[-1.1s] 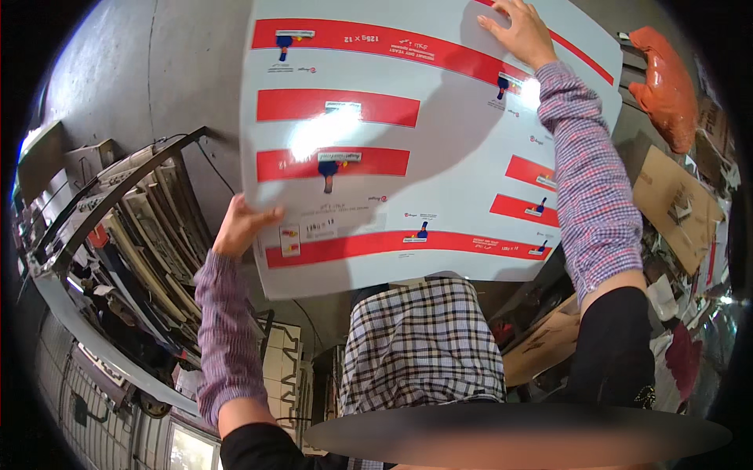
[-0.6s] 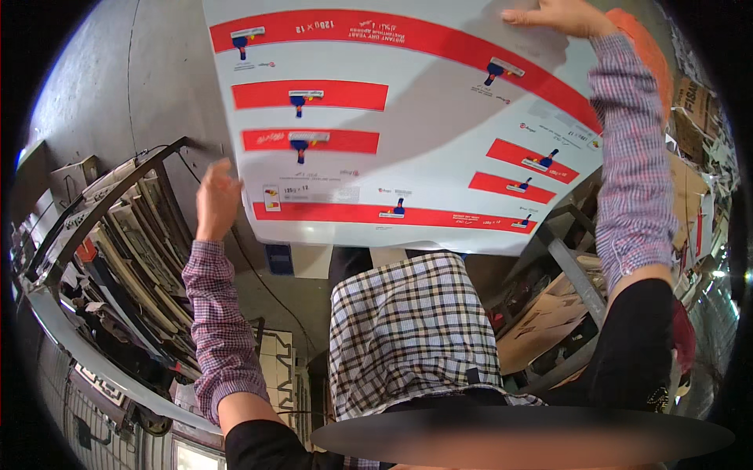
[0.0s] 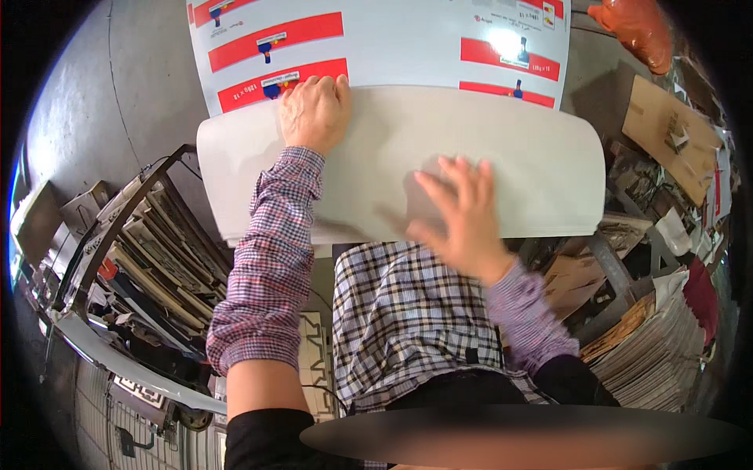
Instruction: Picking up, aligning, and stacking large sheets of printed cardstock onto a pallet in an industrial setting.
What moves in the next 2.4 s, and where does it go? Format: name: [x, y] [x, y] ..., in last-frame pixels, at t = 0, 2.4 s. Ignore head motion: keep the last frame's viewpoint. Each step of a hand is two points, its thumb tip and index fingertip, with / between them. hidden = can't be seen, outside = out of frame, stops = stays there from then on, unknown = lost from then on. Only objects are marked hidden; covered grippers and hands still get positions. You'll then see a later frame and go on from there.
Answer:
bundle of white cardstock sheets with red stripes: [400, 135] [388, 109]
left hand: [344, 80]/[330, 94] [233, 55]/[228, 59]
right hand: [419, 221]/[434, 164] [596, 87]/[616, 105]

